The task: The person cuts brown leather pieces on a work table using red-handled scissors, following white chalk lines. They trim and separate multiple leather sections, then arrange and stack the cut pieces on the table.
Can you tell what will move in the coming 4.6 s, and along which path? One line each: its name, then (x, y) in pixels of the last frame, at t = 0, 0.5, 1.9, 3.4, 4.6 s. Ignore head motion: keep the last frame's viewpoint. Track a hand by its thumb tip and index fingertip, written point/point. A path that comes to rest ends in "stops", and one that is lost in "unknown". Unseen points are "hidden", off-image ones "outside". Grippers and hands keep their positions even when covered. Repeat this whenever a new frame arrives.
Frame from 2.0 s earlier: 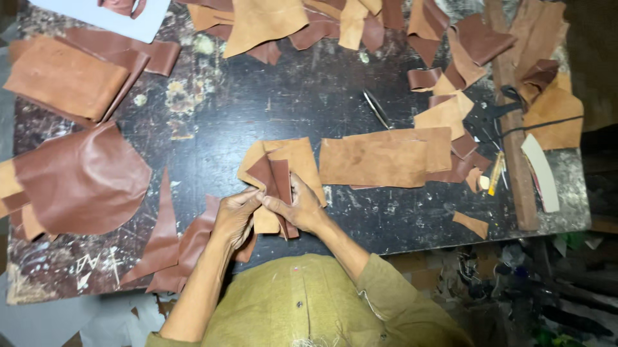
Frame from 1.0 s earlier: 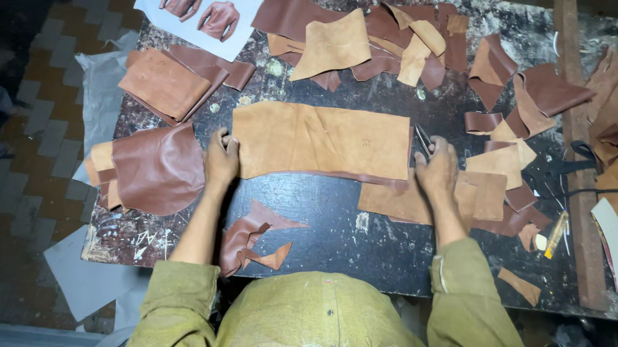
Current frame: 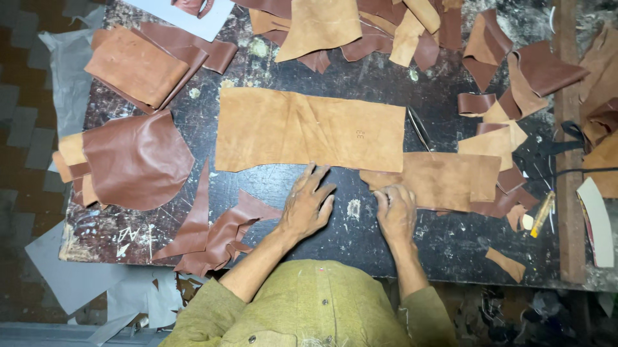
short tan leather rectangle: (420, 181) (511, 252) (339, 156) (331, 128) (331, 128)
folded stack of brown leather: (141, 67) (141, 67) (141, 67) (123, 41) (335, 107)
left hand: (330, 200)/(331, 186) (391, 262)/(410, 231) (292, 151)/(289, 145) (142, 51)/(141, 47) (316, 136)/(325, 120)
right hand: (378, 193)/(382, 192) (592, 281)/(585, 259) (388, 170)/(398, 168) (358, 203)/(363, 196) (362, 205)/(366, 200)

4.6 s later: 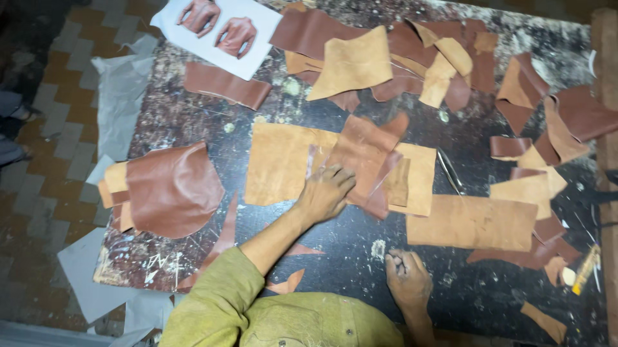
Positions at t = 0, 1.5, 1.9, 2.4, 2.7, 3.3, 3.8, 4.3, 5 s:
long tan suede leather panel: (299, 169) (369, 172) (346, 162) (365, 186) (325, 222) (56, 257) (63, 192) (150, 189) (173, 186)
folded stack of brown leather: (367, 162) (376, 155) (370, 124) (341, 139) (307, 173) outside (38, 134) (211, 180) (236, 175)
rounded brown leather piece: (176, 190) (176, 190) (176, 190) (176, 190) (176, 190) (176, 190) (205, 192) (381, 267) (404, 253)
left hand: (347, 190)/(356, 175) (337, 174)/(335, 157) (335, 172)/(309, 157) (347, 199)/(347, 198) (328, 223)/(329, 219) (56, 278)/(45, 274) (75, 223)/(34, 219) (184, 231)/(168, 189) (367, 223)/(362, 208)
right hand: (390, 258)/(394, 252) (412, 183)/(421, 182) (327, 213)/(346, 181) (365, 214)/(365, 211) (319, 270)/(323, 262) (209, 210)/(231, 203) (241, 184)/(249, 184) (402, 252)/(421, 237) (505, 234)/(508, 226)

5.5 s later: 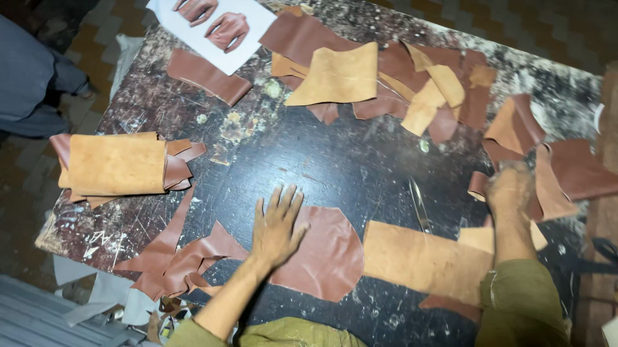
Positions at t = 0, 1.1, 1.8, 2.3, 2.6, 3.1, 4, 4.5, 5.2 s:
long wide brown leather strip: (335, 72) (318, 225) (336, 302) (323, 193) (296, 176) stops
left hand: (308, 226)/(300, 192) (344, 306)/(355, 259) (266, 316)/(270, 291) (219, 176)/(214, 159) (291, 189)/(279, 155) (327, 190)/(317, 153) (301, 235)/(299, 206) (304, 260)/(295, 231) (299, 260)/(296, 241)
right hand: (495, 167)/(501, 165) (356, 293)/(361, 275) (431, 242)/(438, 249) (441, 216)/(460, 211) (427, 197)/(445, 184) (454, 147)/(484, 132) (574, 262)/(576, 262) outside outside

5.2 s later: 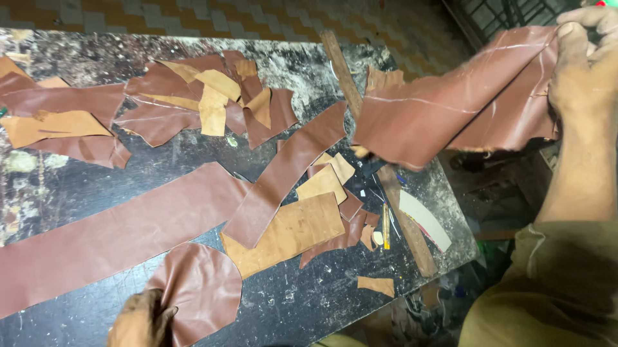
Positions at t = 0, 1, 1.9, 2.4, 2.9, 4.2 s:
rounded brown leather piece: (196, 291) (217, 97) stops
tan leather rectangle: (288, 231) (289, 230) (286, 153) (276, 158) stops
large chalk-marked leather piece: (464, 96) (429, 235) (427, 216) (358, 231) (271, 249) (213, 283)
narrow brown leather strip: (287, 173) (306, 144) (274, 127) stops
left hand: (174, 307)/(161, 292) (266, 241)/(264, 182) (322, 232)/(339, 175) unknown
right hand: (567, 33)/(564, 28) (417, 250)/(416, 246) (412, 254)/(414, 248) (326, 218)/(328, 210) (315, 211)/(317, 201) (311, 278)/(325, 272)

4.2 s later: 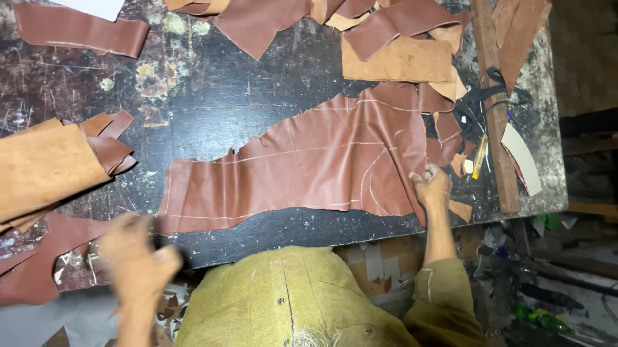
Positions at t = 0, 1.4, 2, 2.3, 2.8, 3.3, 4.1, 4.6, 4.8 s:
large chalk-marked leather piece: (309, 169) (298, 169) (335, 160) (298, 164) stops
left hand: (163, 249)/(147, 218) (173, 195)/(148, 201) (285, 194)/(261, 160) (208, 190)/(162, 164) (216, 147)/(206, 126) (271, 185)/(260, 149) (270, 166)/(255, 133) (264, 163)/(248, 131) (263, 162)/(248, 130)
right hand: (410, 174)/(423, 173) (413, 145)/(427, 141) (296, 179)/(301, 144) (340, 157)/(360, 129) (358, 171)/(372, 154) (444, 110)/(467, 94) outside outside outside

